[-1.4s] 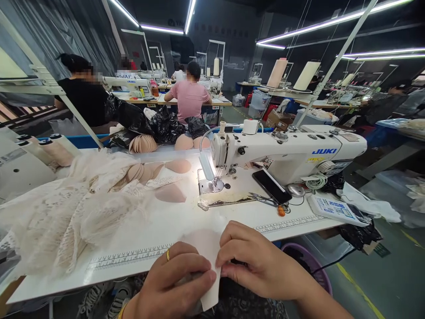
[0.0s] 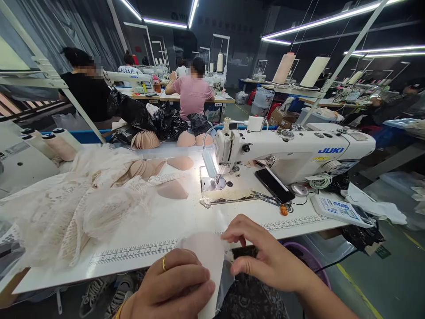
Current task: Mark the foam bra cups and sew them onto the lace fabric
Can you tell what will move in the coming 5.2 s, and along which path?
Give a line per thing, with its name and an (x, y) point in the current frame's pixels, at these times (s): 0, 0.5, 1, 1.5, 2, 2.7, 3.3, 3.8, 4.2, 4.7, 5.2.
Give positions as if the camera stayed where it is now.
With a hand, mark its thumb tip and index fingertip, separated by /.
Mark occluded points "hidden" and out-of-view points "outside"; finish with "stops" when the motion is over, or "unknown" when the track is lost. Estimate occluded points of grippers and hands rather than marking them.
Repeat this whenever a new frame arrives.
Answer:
foam bra cup with white lace fabric: (207, 264) (210, 267) (207, 269) (200, 267) (203, 252) (205, 255) (204, 256) (202, 256) (205, 227) (210, 193) (213, 192)
left hand: (197, 289)/(210, 289) (199, 285)/(209, 290) (200, 286)/(211, 296) (200, 248)/(195, 246) (212, 244)/(214, 233) (214, 245)/(219, 235) (214, 242)/(219, 235) (210, 242)/(215, 231) (203, 234)/(214, 235) (197, 201)/(205, 204) unknown
right hand: (227, 262)/(222, 238) (228, 259)/(237, 265) (227, 251)/(228, 264) (220, 276)/(214, 242) (232, 231)/(228, 235) (228, 230)/(230, 242) (228, 239)/(225, 245) (229, 229)/(226, 218) (228, 213)/(219, 218) (227, 193)/(213, 190) (229, 190)/(217, 188)

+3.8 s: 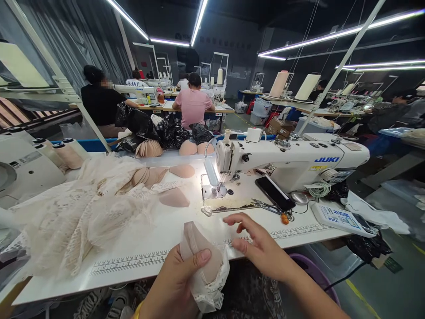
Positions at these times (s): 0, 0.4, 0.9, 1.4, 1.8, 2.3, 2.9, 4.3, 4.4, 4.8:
foam bra cup with white lace fabric: (205, 264) (208, 234) (213, 201) (215, 199) (218, 198) (219, 198) (219, 198) (219, 196) (220, 197) (216, 194)
left hand: (213, 249)/(217, 238) (206, 241)/(217, 242) (199, 209)/(208, 212) unknown
right hand: (232, 237)/(228, 225) (231, 220)/(222, 225) (229, 201)/(215, 197) (231, 197)/(219, 195) (233, 196)/(220, 190) (232, 198)/(220, 196) (233, 198)/(221, 195) (232, 191)/(225, 190) (232, 197)/(224, 200) (231, 201)/(223, 205)

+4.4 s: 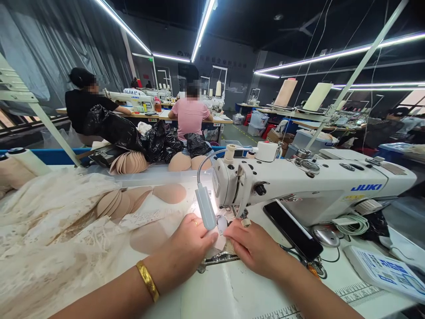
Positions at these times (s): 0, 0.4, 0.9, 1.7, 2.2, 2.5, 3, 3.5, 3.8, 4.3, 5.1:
foam bra cup with white lace fabric: (219, 237) (214, 232) (205, 218) (195, 226) (200, 230) (200, 232) (201, 232) (201, 216) (201, 215) (201, 213) (175, 313)
left hand: (202, 243)/(211, 251) (204, 249)/(210, 258) (207, 228)/(209, 237) (182, 234)/(182, 239) (193, 239)/(192, 253) (193, 240)/(195, 253) (205, 240)/(201, 252) (214, 227)/(209, 236) (213, 226)/(211, 234) (210, 224)/(209, 231) (169, 310)/(186, 287)
right hand: (236, 238)/(226, 242) (235, 245)/(225, 251) (229, 237)/(217, 236) (228, 238)/(219, 237) (219, 249)/(210, 250) (222, 248)/(211, 249) (225, 248)/(211, 248) (228, 238)/(219, 239) (230, 241)/(220, 243) (228, 239)/(218, 239) outside/(195, 283)

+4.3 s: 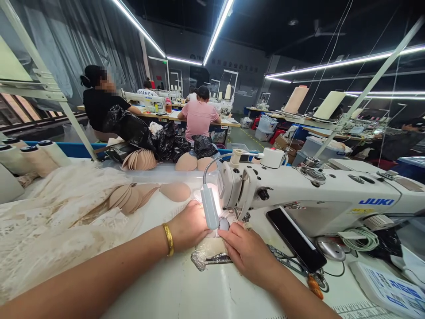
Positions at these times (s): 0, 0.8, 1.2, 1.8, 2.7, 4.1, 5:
foam bra cup with white lace fabric: (205, 213) (176, 303) outside (193, 315) (218, 265) (220, 253) (219, 237)
left hand: (212, 224)/(211, 230) (171, 298)/(186, 281) outside/(199, 283) (179, 283)/(193, 275) (199, 272)/(204, 277) (205, 253)/(206, 259) (204, 238)/(209, 242)
right hand: (229, 240)/(219, 239) (189, 315)/(195, 278) (216, 314)/(215, 254) (210, 312)/(223, 256) (229, 239)/(219, 249) (236, 239)/(221, 241) (243, 229)/(233, 229)

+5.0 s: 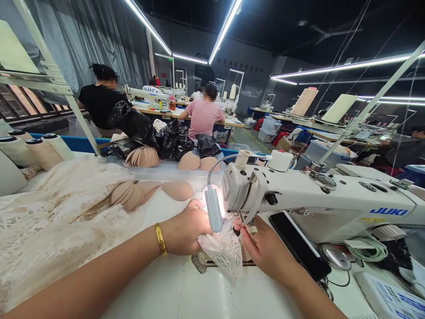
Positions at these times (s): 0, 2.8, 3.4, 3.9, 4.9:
foam bra cup with white lace fabric: (220, 239) (214, 225) (214, 225) (216, 225) (206, 210)
right hand: (246, 232)/(236, 232) (241, 229)/(235, 227) (240, 230)/(235, 228) (238, 236)/(232, 235) (230, 239)/(223, 235)

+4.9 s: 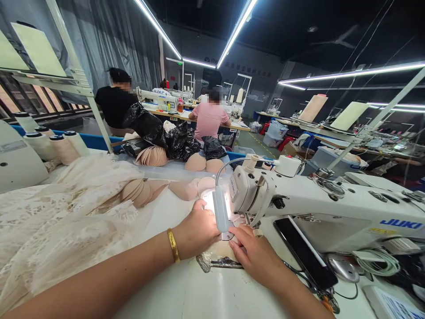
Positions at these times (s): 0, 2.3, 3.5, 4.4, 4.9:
foam bra cup with white lace fabric: (211, 211) outside hidden hidden hidden
sheer white lace piece: hidden (110, 250) (110, 250) (98, 248) (163, 294)
left hand: (217, 229)/(214, 237) outside unknown
right hand: (234, 241)/(227, 236) outside unknown

